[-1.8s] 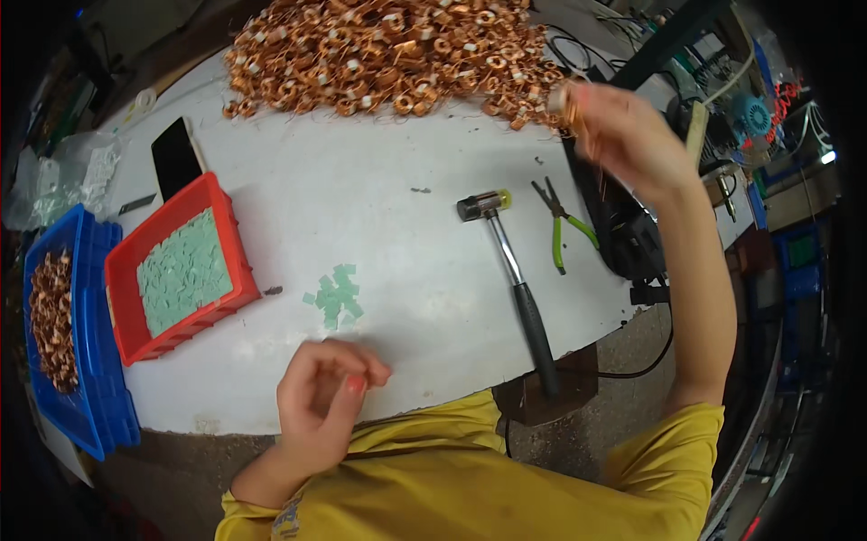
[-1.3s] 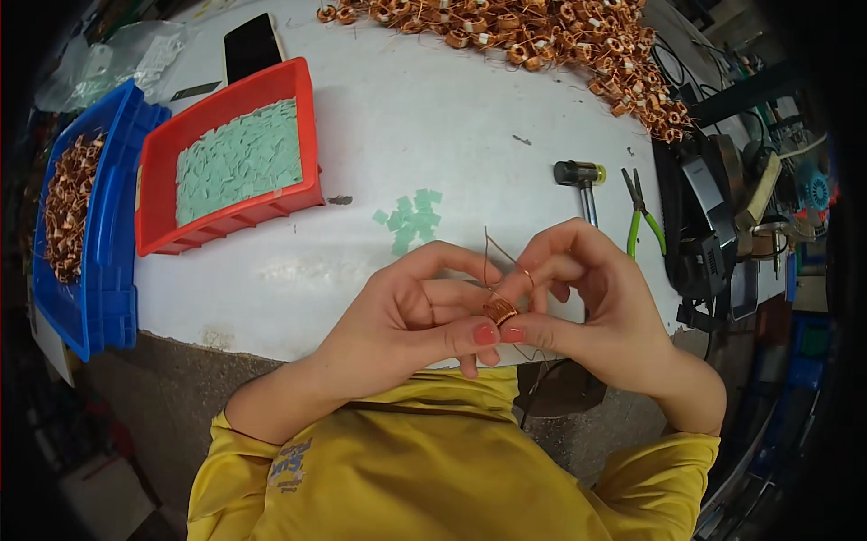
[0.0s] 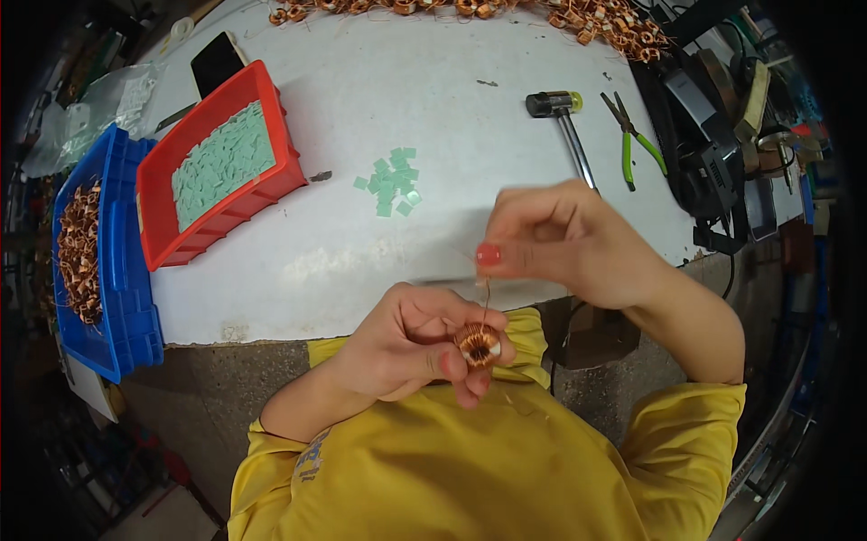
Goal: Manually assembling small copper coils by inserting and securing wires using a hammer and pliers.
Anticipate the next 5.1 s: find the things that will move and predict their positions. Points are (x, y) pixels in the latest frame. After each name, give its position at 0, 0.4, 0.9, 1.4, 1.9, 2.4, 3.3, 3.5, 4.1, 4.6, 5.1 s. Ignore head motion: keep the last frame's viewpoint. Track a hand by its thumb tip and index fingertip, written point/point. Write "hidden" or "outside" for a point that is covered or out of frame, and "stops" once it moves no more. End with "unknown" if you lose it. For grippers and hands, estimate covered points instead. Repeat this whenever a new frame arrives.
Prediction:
copper wire ring coil: (477, 345) (456, 314) (408, 293) (421, 313) (401, 292) (468, 373) (450, 342) (421, 334) (342, 261) (306, 262) (329, 260)
left hand: (463, 372)/(506, 322) (439, 337)/(473, 278) (398, 314)/(417, 261) (402, 337)/(425, 280) (426, 310)/(380, 270) (479, 395)/(420, 357) (462, 360)/(406, 344) (442, 353)/(383, 322) (299, 263)/(343, 191) (283, 259)/(320, 203) (312, 260)/(319, 199)
right hand: (487, 275)/(485, 272) (522, 248)/(519, 229) (504, 367)/(492, 358) (478, 352)/(473, 346) (453, 349)/(460, 324) (511, 376)/(498, 379) (517, 276)/(519, 273) (489, 252)/(480, 235) (382, 294)/(374, 276) (404, 295)/(386, 296) (420, 311)/(404, 305)

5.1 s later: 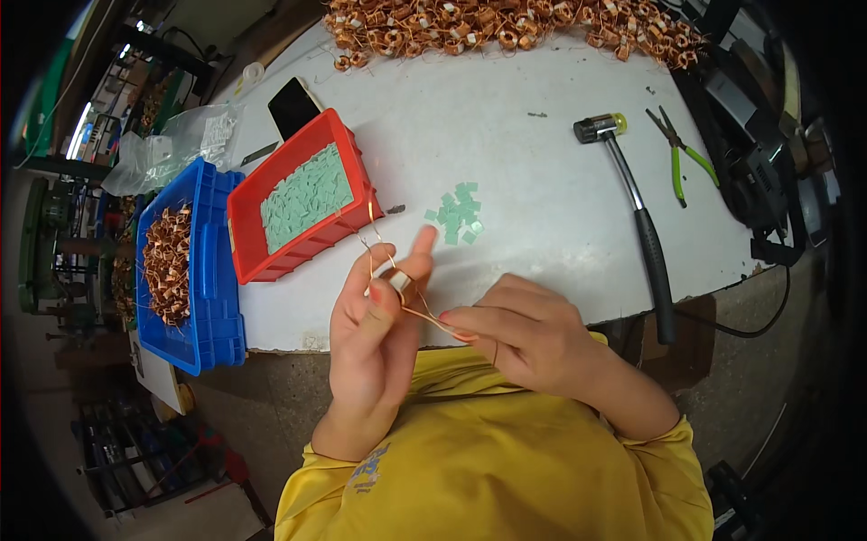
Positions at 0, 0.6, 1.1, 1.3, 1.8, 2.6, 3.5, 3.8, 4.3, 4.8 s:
copper wire ring coil: (393, 281) (513, 321) (478, 384) (424, 343) (428, 329) (447, 314) (500, 331) (499, 330) (507, 332) (524, 330)
small pale green square spacer: hidden hidden hidden hidden hidden (556, 266) (511, 337) (504, 339) hidden hidden
left hand: (377, 280)/(385, 231) (515, 337)/(515, 295) (472, 395)/(481, 387) (428, 355)/(444, 342) (432, 337)/(447, 323) (439, 320)/(460, 291) (491, 358)/(510, 327) (493, 357)/(508, 324) (498, 370)/(494, 318) (510, 369)/(510, 322)
right hand: (474, 329)/(457, 322) (517, 301)/(515, 318) (703, 207)/(696, 222) (532, 245)/(523, 242) (499, 216)/(499, 206) (553, 263)/(542, 252) (529, 348)/(513, 341) (525, 354)/(501, 341) (533, 349)/(504, 348) (545, 349)/(523, 348)

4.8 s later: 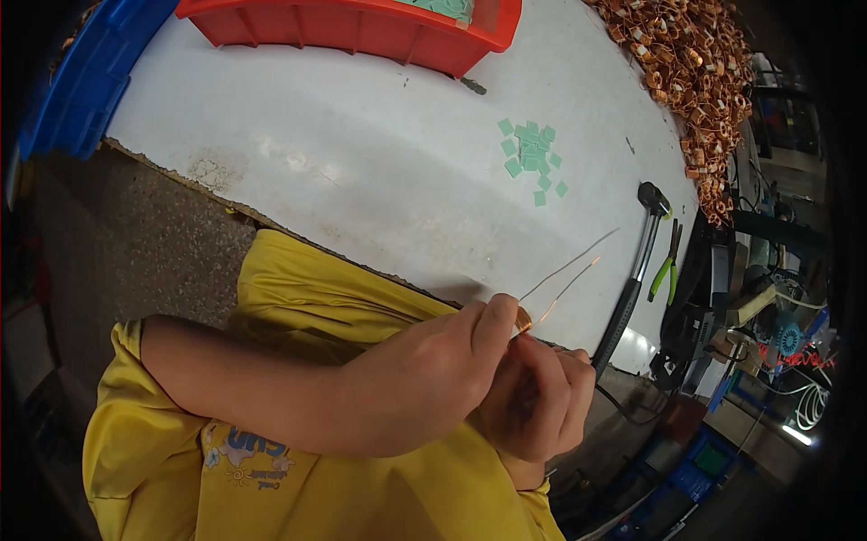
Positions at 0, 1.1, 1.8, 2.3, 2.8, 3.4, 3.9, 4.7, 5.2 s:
copper wire ring coil: (520, 321) (493, 280) (470, 309) (468, 286) (479, 283) (482, 281) (492, 274) hidden hidden
small mallet with black grip and yellow face: (634, 280) (626, 329) (602, 375) (560, 383) (591, 384) (593, 362) (590, 356) (615, 293) (576, 304)
left hand: (475, 352)/(517, 306) (499, 298)/(494, 308) (452, 324)/(460, 332) (451, 303)/(461, 311) (468, 295)/(481, 303) (471, 298)/(485, 302) (485, 292)/(495, 299) unknown
right hand: (518, 347)/(521, 344) (668, 300)/(659, 291) (596, 381)/(581, 376) (557, 376)/(549, 393) (579, 379)/(566, 385) (567, 351)/(564, 359) (575, 350)/(576, 364) (615, 318)/(590, 333) (577, 320)/(563, 330)

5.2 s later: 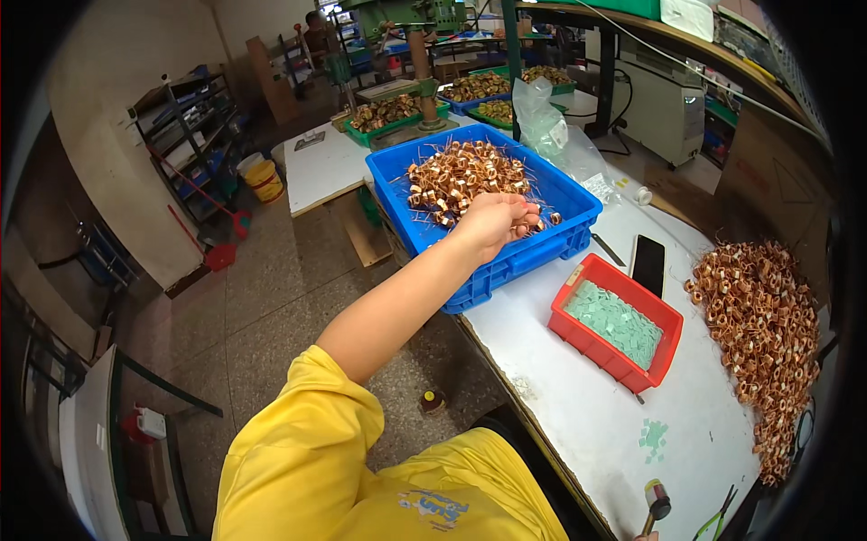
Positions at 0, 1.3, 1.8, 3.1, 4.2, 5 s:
small mallet with black grip and yellow face: (645, 534) (672, 527) (686, 507) stops
copper wire ring coil: hidden hidden hidden hidden (797, 427) (646, 487)
left hand: (523, 209)/(529, 208) (613, 468)/(626, 467) (606, 468)/(616, 466) (616, 478)/(625, 479) (612, 472)/(626, 470) (636, 488)/(657, 466)
right hand: outside (662, 526)/(660, 538) (757, 455)/(756, 465) unknown

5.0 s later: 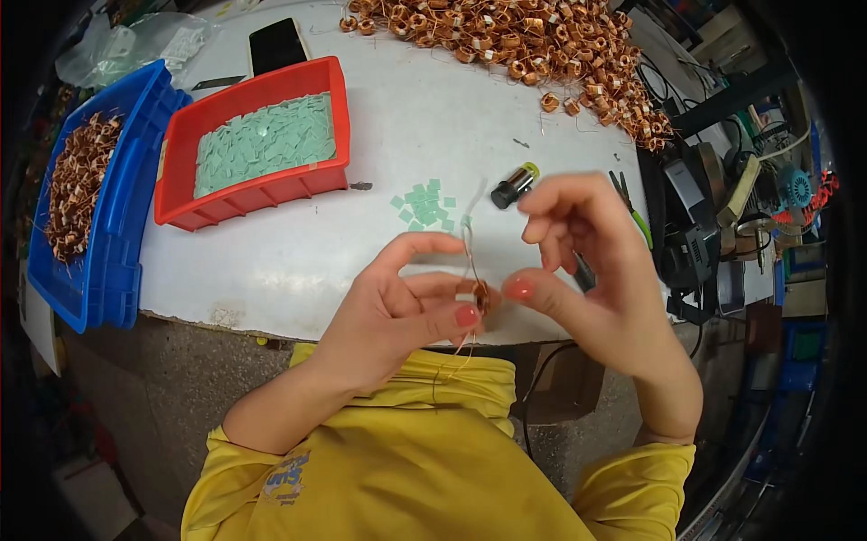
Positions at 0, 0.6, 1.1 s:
copper wire ring coil: (478, 298) (476, 334) (481, 390)
left hand: (461, 314)/(467, 255) (470, 349)/(478, 326) (450, 391)/(461, 364)
right hand: (514, 274)/(531, 236) (532, 391)/(526, 400) (463, 276)/(476, 309)

